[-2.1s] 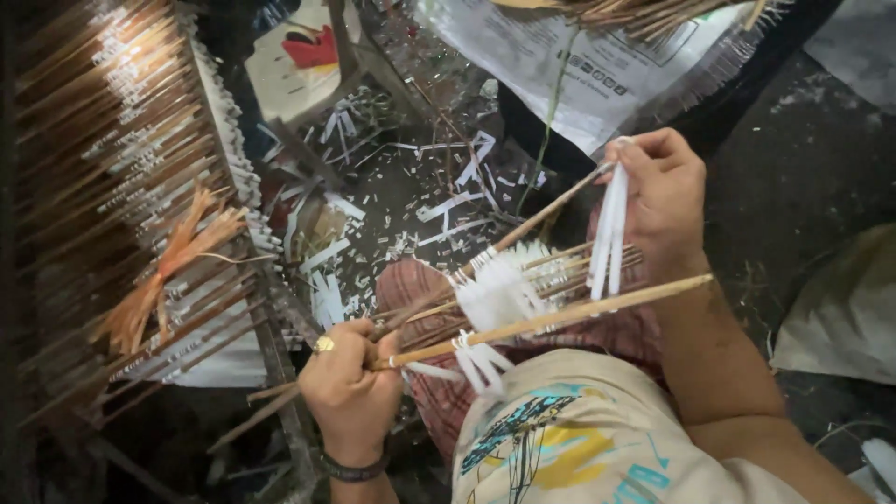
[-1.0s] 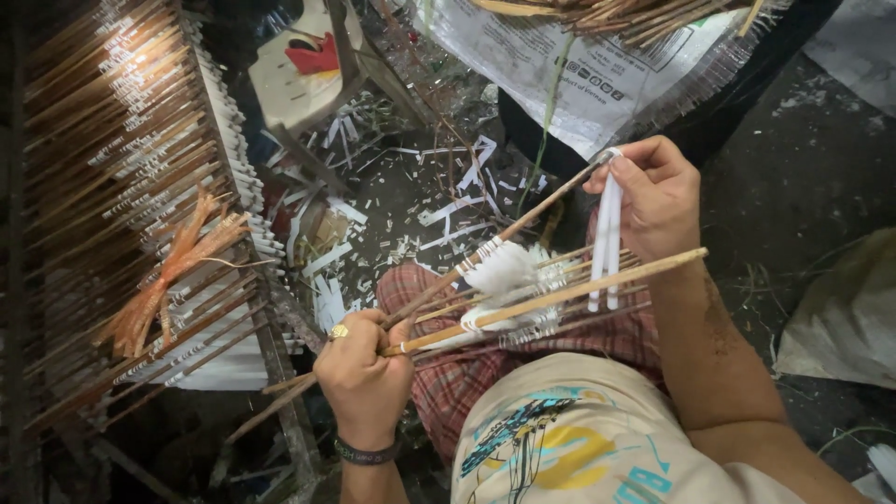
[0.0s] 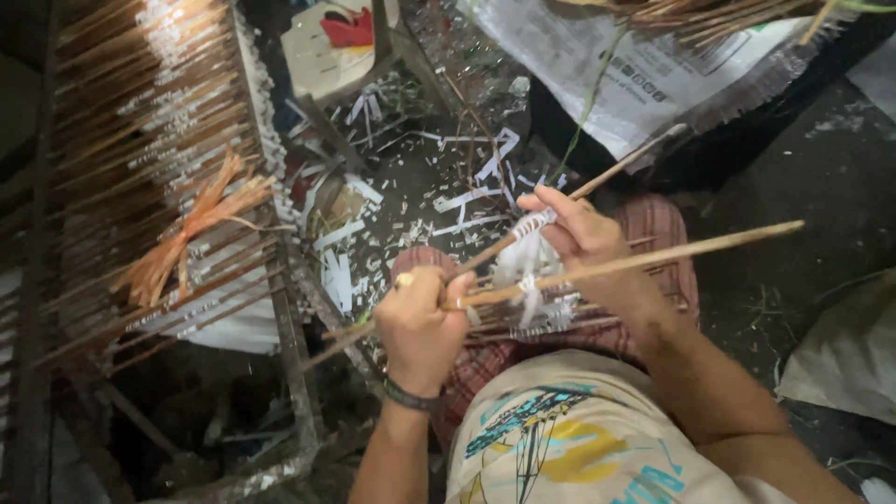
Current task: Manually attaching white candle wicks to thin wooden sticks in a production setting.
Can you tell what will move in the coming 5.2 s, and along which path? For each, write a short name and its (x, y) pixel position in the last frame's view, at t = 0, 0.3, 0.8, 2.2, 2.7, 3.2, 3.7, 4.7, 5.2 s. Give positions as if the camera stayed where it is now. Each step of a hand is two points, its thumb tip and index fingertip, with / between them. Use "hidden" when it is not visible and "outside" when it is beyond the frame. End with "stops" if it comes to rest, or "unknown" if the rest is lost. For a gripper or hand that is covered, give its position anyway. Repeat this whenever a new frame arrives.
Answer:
light bamboo stick: (581, 273) (574, 254) (504, 249) (395, 299) (409, 247) (422, 196) (425, 240) (435, 222) (431, 234)
brown stick with white wicks: (497, 246) (493, 232) (442, 194) hidden hidden hidden hidden hidden hidden
thin tapered brown stick: (189, 332) (189, 332) (189, 332) (189, 332) (215, 330) (142, 358) (356, 306) (436, 257) (435, 261)
small bunch of white wicks: (532, 301) (529, 290) (525, 264) (448, 325) (463, 281) (477, 238) (464, 260) (466, 213) (466, 220)
large bunch of white wicks: hidden hidden hidden hidden (255, 335) (199, 364) (435, 324) (475, 274) (479, 276)
left hand: (475, 274)/(451, 304) (469, 250)/(444, 280) (454, 218)/(422, 237) (413, 291)/(396, 278) (205, 357)/(192, 344) (117, 378)/(115, 383) (370, 270)/(334, 240) (421, 247)/(394, 225) (423, 255)/(403, 236)
right hand: (540, 231)/(533, 189) (529, 240)/(509, 207) (573, 159)/(579, 155) unknown

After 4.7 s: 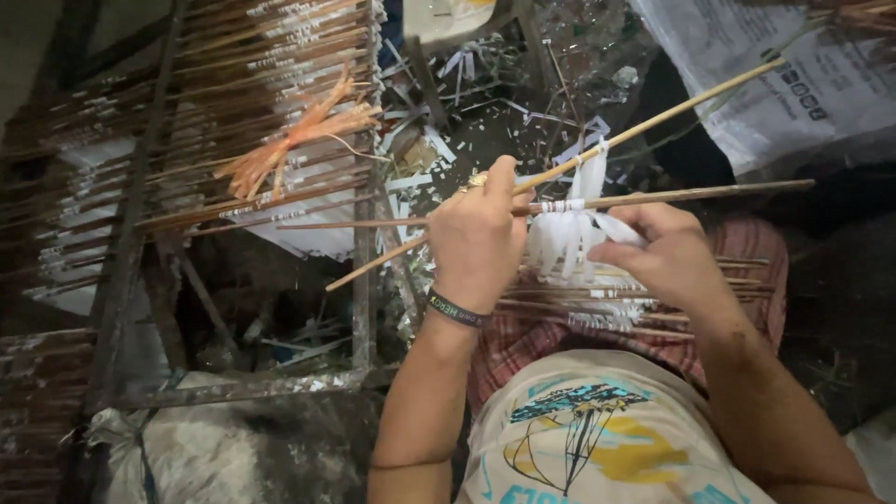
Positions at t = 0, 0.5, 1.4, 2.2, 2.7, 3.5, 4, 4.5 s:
light bamboo stick: (553, 172) (541, 185) (543, 196) (544, 204) (563, 200) (587, 214) (566, 234) (557, 240)
thin tapered brown stick: (546, 207) (539, 213) (539, 221) (542, 227) (560, 231) (576, 262) (555, 276) (555, 281)
small bunch of white wicks: (589, 171) (582, 180) (579, 194) (585, 198) (600, 195) (604, 223) (679, 221) (713, 193)
large bunch of white wicks: (563, 241) (565, 245) (572, 251) (575, 257) (566, 266) (561, 286) (574, 300) (564, 297)
left hand: (528, 196)/(512, 164) (524, 205)/(514, 180) (528, 212)/(517, 193) (537, 217)/(522, 209) (537, 220)/(528, 196) (554, 244)/(536, 232) (539, 254)/(533, 247) (539, 254)/(531, 257)
right hand: (590, 253)/(607, 232) (569, 264)/(573, 228) (571, 257)/(580, 229) (561, 263)/(564, 237) (565, 281)/(571, 228) (590, 243)/(590, 203) (703, 165)/(710, 157) (740, 156)/(760, 161)

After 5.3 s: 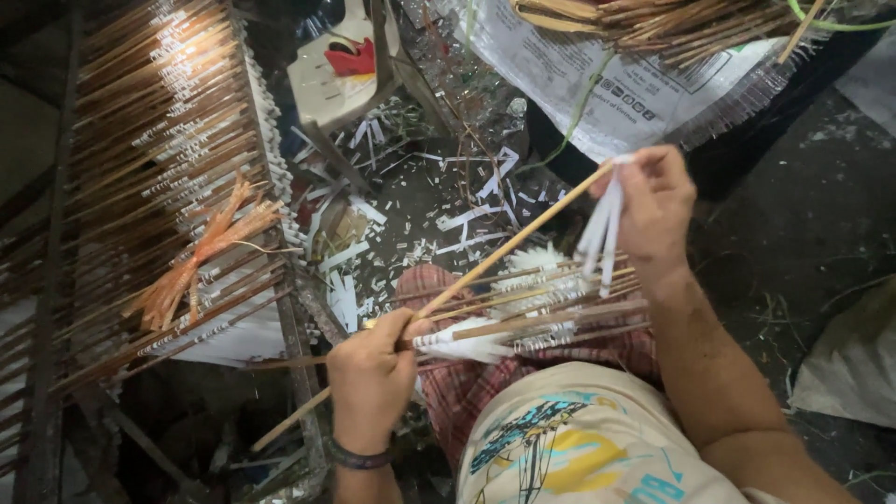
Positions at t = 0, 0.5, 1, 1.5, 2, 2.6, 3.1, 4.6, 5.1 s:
light bamboo stick: (441, 300) (412, 292) (405, 290) (440, 278) (411, 250) (468, 257) (496, 260) hidden hidden
thin tapered brown stick: (448, 336) (427, 310) (422, 307) (445, 301) (415, 273) (459, 264) hidden hidden (502, 272)
small bunch of white wicks: (603, 228) (596, 269) (588, 265) (475, 333) hidden hidden hidden hidden hidden
large bunch of white wicks: (465, 342) (448, 323) (457, 323) (471, 326) (502, 288) (545, 250) (536, 264) (536, 264) (533, 257)
left hand: (419, 324)/(419, 327) (411, 307)/(409, 309) (411, 301)/(399, 306) (447, 288)/(436, 303) (389, 278)/(397, 273) (380, 298)/(397, 282) (472, 298)/(480, 300) (492, 267)/(483, 252) (509, 280)/(504, 280)
right hand: (626, 161)/(632, 163) (587, 207)/(587, 207) (577, 218)/(577, 209) (475, 304)/(451, 281) (528, 252)/(519, 235) (576, 238)/(581, 234) (585, 267)/(594, 274) (736, 22)/(729, 39) (580, 249)/(575, 235)

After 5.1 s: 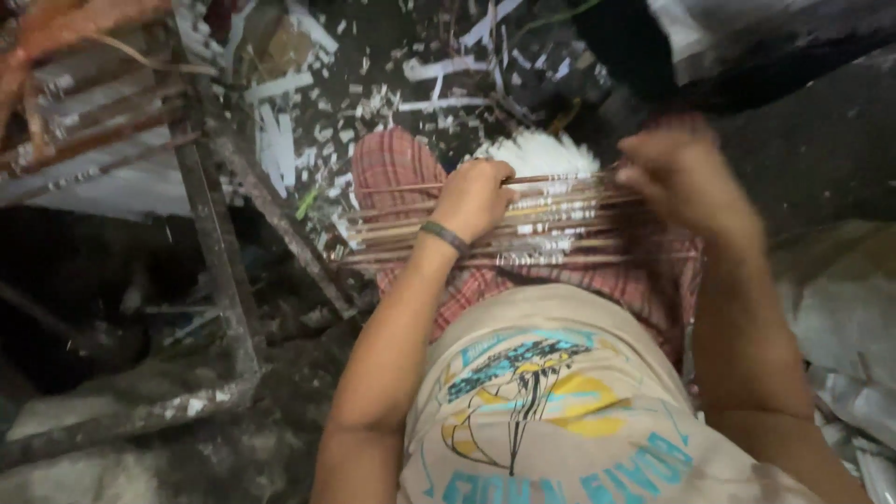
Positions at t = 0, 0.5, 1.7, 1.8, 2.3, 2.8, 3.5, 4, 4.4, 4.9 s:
thin tapered brown stick: (511, 181) (454, 165) (322, 320) (316, 317) (309, 322) (328, 314) (292, 332) (316, 317) (258, 342) (156, 366)
large bunch of white wicks: (539, 158) (528, 169) (449, 255) (448, 251) (450, 247) (457, 247) (454, 249) (446, 242) (453, 244) (479, 259)
short piece of twine: hidden hidden hidden hidden (588, 307) (524, 306) (467, 261) (426, 229) (493, 299) (460, 298)
left hand: (515, 191)/(506, 189) (453, 174)/(449, 174) (420, 269)/(431, 234) (419, 265)/(428, 232) (428, 245)/(427, 230) (440, 243)/(443, 203) (411, 252)/(436, 231) (394, 278)/(393, 255) (421, 279)/(377, 292) (443, 303)/(399, 300)
right hand: (625, 175)/(622, 154) (680, 154)/(679, 138) (528, 279)/(523, 263) (524, 279)/(520, 262) (485, 197)/(497, 138) (470, 227)/(483, 138) (447, 262)/(451, 255) (459, 212)/(446, 196) (462, 239)/(437, 223) (455, 258)/(478, 267)

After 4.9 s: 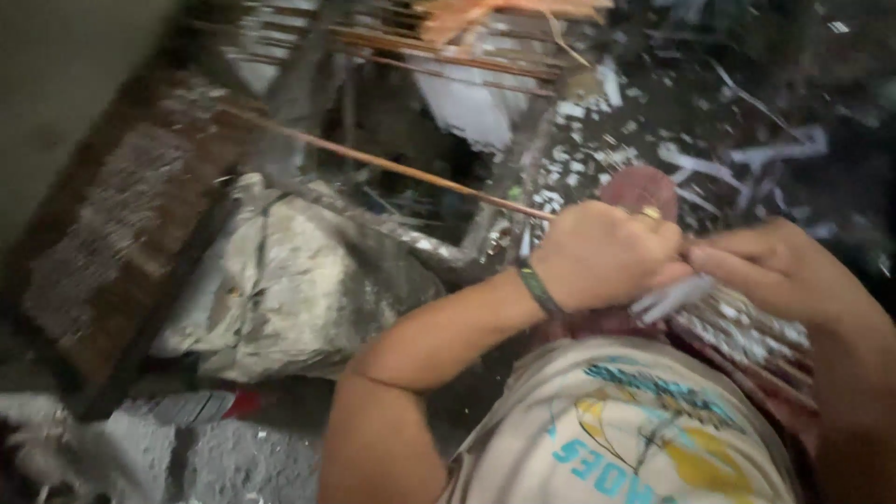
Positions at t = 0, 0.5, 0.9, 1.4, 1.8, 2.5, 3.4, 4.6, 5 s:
thin tapered brown stick: (462, 189) (463, 210) (482, 220) (384, 192) (383, 204) hidden hidden hidden hidden
large bunch of white wicks: (675, 295) (682, 292) (682, 301) (685, 282) (692, 280) (664, 283) (689, 286) (700, 308) (691, 316)
short piece of twine: (695, 283) (673, 262) hidden hidden hidden hidden (784, 233) (757, 250) hidden
left hand: (692, 271)/(651, 251) (687, 272)/(631, 259) (682, 272)/(638, 254) (476, 205)/(461, 222) (437, 214)/(425, 213) (445, 218)/(439, 216) (699, 226)/(718, 244) (730, 254)/(736, 272) (717, 253)/(738, 254)
right hand: (699, 260)/(706, 282) (698, 265)/(687, 269) (718, 277)/(700, 281) (723, 273)/(715, 271) (729, 267)/(724, 268) (711, 273)/(700, 275) (825, 211)/(891, 169) (798, 228)/(791, 244) (742, 281)/(720, 292)

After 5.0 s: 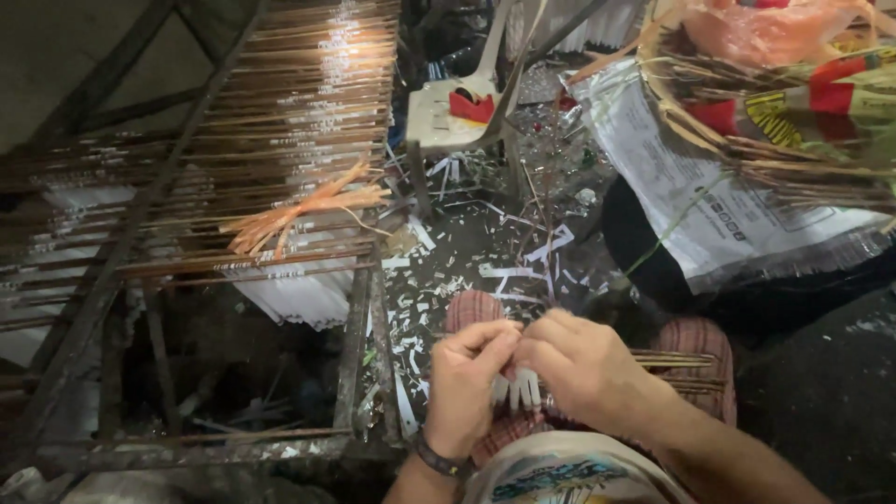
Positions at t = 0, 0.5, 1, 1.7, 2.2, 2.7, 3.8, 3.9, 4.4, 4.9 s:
large bunch of white wicks: (519, 386) (521, 393) (526, 386) (546, 366) (558, 354) (549, 353) (596, 333) (603, 343) (511, 343) (459, 327)
few bare brown sticks: hidden hidden hidden hidden hidden hidden (712, 223) (655, 261) (540, 314) (555, 292)
left hand: (514, 333)/(528, 329) (501, 347)/(514, 337) (518, 343)/(515, 332) (539, 357)/(533, 348) (529, 360)/(537, 359) (510, 340)/(517, 356) (574, 318)/(553, 266) (590, 316)/(577, 267) (496, 310)/(506, 297) (380, 201)/(409, 199)
right hand: (527, 347)/(523, 360) (512, 341)/(520, 345) (522, 341)/(504, 338) (530, 323)/(525, 323) (776, 192)/(758, 191) (782, 180)/(793, 179) (533, 283)/(529, 288) (476, 328)/(480, 307) (608, 336)/(585, 301) (660, 380)/(638, 348)

